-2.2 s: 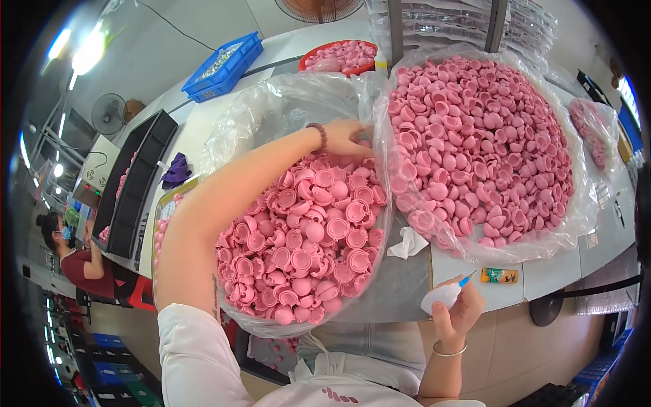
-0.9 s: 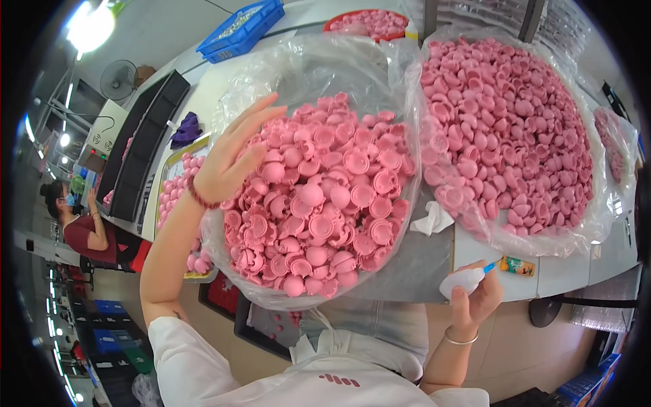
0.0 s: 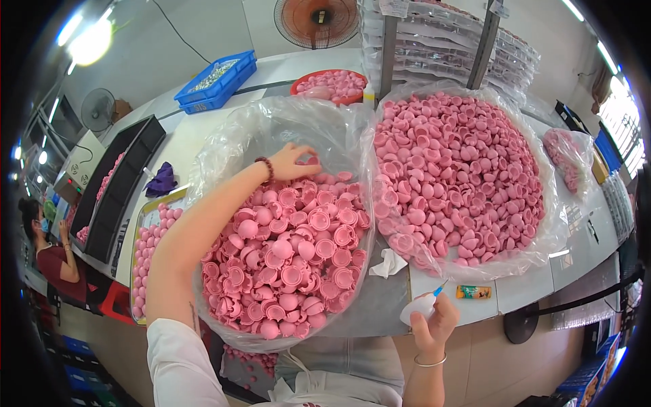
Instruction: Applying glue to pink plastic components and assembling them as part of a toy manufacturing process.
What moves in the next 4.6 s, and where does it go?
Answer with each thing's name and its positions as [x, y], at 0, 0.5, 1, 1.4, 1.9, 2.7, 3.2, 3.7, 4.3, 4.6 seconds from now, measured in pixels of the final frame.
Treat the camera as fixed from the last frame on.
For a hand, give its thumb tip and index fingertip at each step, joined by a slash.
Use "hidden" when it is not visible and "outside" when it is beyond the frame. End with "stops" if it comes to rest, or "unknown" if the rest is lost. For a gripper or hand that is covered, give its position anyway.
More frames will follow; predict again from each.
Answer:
handful of pink half-shells: [308, 161] [281, 147] hidden hidden hidden hidden hidden hidden hidden hidden
left hand: [318, 169]/[317, 147] [295, 161]/[293, 155] [273, 234]/[277, 211] [284, 156]/[278, 158] [302, 173]/[290, 164] [257, 175]/[252, 176] [251, 171]/[244, 173] [222, 188]/[225, 195] [328, 174]/[331, 166] [361, 195]/[357, 182]

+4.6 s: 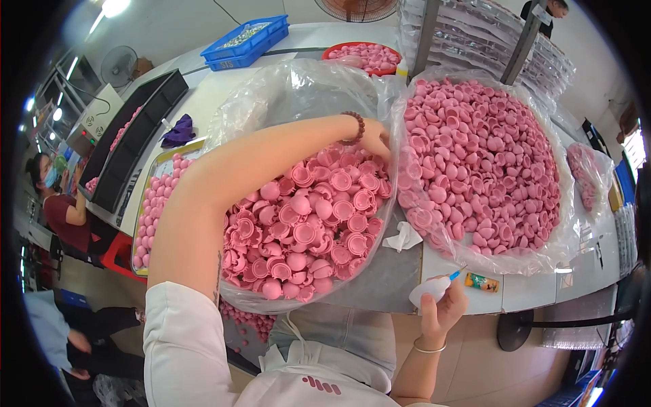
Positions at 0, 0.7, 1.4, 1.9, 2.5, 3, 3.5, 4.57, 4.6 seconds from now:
white glue bottle with blue nozzle: [431, 290] [433, 290] [430, 293] [427, 288] [419, 283] [420, 288] [419, 287] [378, 316] [377, 319]
pink round half-shell: hidden hidden [307, 231] [307, 231] [307, 231] [307, 231] [307, 231] [351, 316] [349, 319]
clear bag of pink half-shells: [303, 197] [303, 197] [303, 197] [303, 197] [301, 203] [306, 188] [304, 214] stops
left hand: [386, 166]/[383, 152] [391, 174]/[387, 163] [286, 173]/[295, 163] [255, 313]/[205, 260] [286, 292]/[219, 233] [258, 276]/[224, 200] [303, 204]/[302, 184] [338, 323]/[353, 293] [338, 324]/[353, 293]
right hand: [424, 295]/[436, 281] [424, 295]/[435, 284] [423, 299]/[433, 291] [427, 300]/[436, 287] [428, 294]/[436, 286] [421, 296]/[435, 284] [421, 293]/[434, 281] [416, 369]/[420, 316] [412, 378]/[420, 319]

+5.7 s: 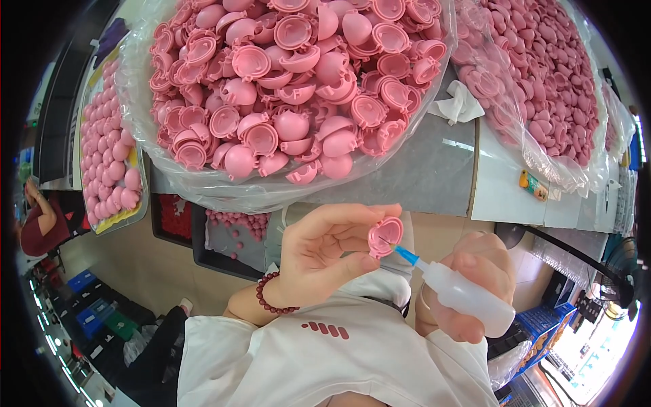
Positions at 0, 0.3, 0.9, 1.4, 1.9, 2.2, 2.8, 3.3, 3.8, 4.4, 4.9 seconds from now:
white glue bottle with blue nozzle: [464, 296] [458, 292] [463, 282] [476, 288] [480, 151] stops
pink round half-shell: [386, 237] [384, 236] [382, 235] [383, 230] [377, 243] [371, 240] [377, 230] [387, 236] [410, 253] [412, 252] [406, 239]
pink molded half-shell: hidden hidden hidden hidden hidden hidden [568, 155] [504, 198] [420, 252] [421, 252] [408, 247]
left hand: [377, 268]/[373, 212] [374, 267]/[373, 213] [373, 259]/[377, 216] [375, 253]/[380, 220] [355, 249]/[363, 208] [339, 252]/[362, 203] [356, 269]/[361, 199] [365, 261]/[379, 202] [397, 270]/[406, 230] [398, 271]/[411, 232] [405, 282]/[412, 220]
right hand: [469, 364]/[461, 254] [439, 350]/[450, 254] [444, 340]/[460, 248] [469, 351]/[471, 250] [475, 166]/[512, 140] [566, 113]/[574, 99] [566, 159]/[570, 141] [501, 206]/[508, 184] [405, 272]/[428, 233] [404, 274]/[427, 236] [401, 253]/[424, 259]

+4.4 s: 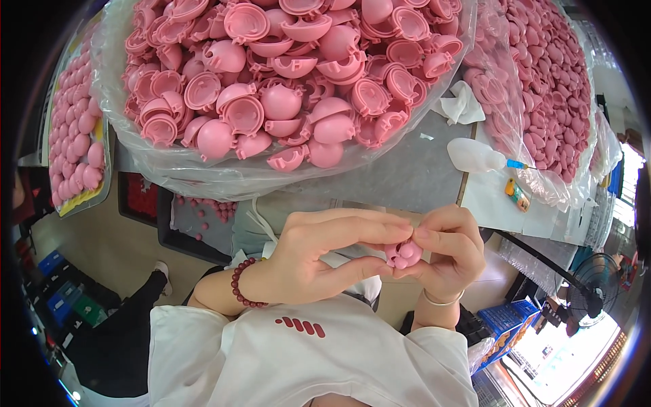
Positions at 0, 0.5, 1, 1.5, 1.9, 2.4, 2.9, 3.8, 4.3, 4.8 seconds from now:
white glue bottle with blue nozzle: [477, 156] [477, 156] [477, 156] [477, 156] [477, 156] [502, 183] [410, 268] hidden hidden hidden
green and orange lighter: [518, 195] [518, 195] [518, 195] [518, 195] [518, 195] [518, 195] [518, 195] [427, 226] stops
pink round half-shell: [395, 252] [389, 238] [380, 250] [328, 250] [273, 292] hidden hidden hidden hidden hidden
pink molded half-shell: [407, 254] [393, 248] [384, 254] [330, 254] [277, 295] hidden hidden hidden hidden hidden
left hand: [381, 272]/[399, 233] [389, 285]/[400, 219] [380, 294]/[393, 232] [305, 303]/[366, 222] [287, 324]/[284, 264] [58, 193]/[34, 174] [409, 278]/[414, 261] [403, 211]/[400, 195] [406, 213]/[406, 196] [409, 214]/[409, 198]
right hand: [386, 275]/[415, 238] [384, 253]/[410, 263] [389, 256]/[417, 263] [520, 297]/[525, 278] [502, 183]/[524, 162] [496, 181]/[499, 163] [512, 204]/[524, 196] [437, 221]/[424, 216] [438, 221]/[423, 229] [439, 221]/[425, 229]

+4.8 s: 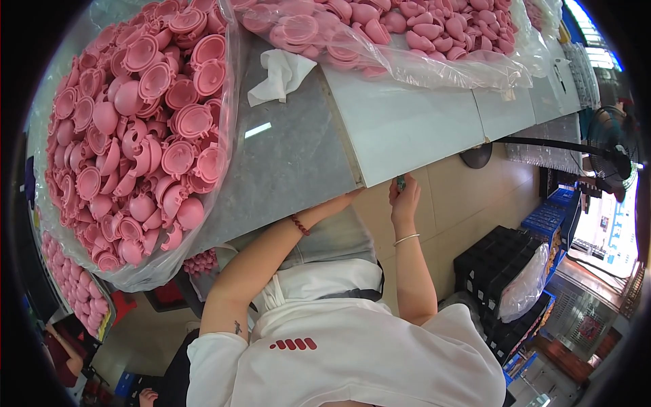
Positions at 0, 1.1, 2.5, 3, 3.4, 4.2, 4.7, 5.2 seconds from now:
green and orange lighter: [401, 183] [473, 188] [367, 109] [367, 109] hidden hidden hidden hidden
left hand: [367, 187]/[361, 170] [365, 182]/[360, 174] [363, 183]/[366, 174] [394, 171]/[394, 141] [387, 159]/[385, 145] [360, 147]/[358, 140] [336, 134]/[335, 128] [331, 132]/[331, 126]
right hand: [408, 173]/[398, 189] [490, 184]/[464, 180] [378, 217]/[376, 215] [386, 165]/[370, 158] [485, 99]/[470, 89] [416, 154]/[421, 127] unknown

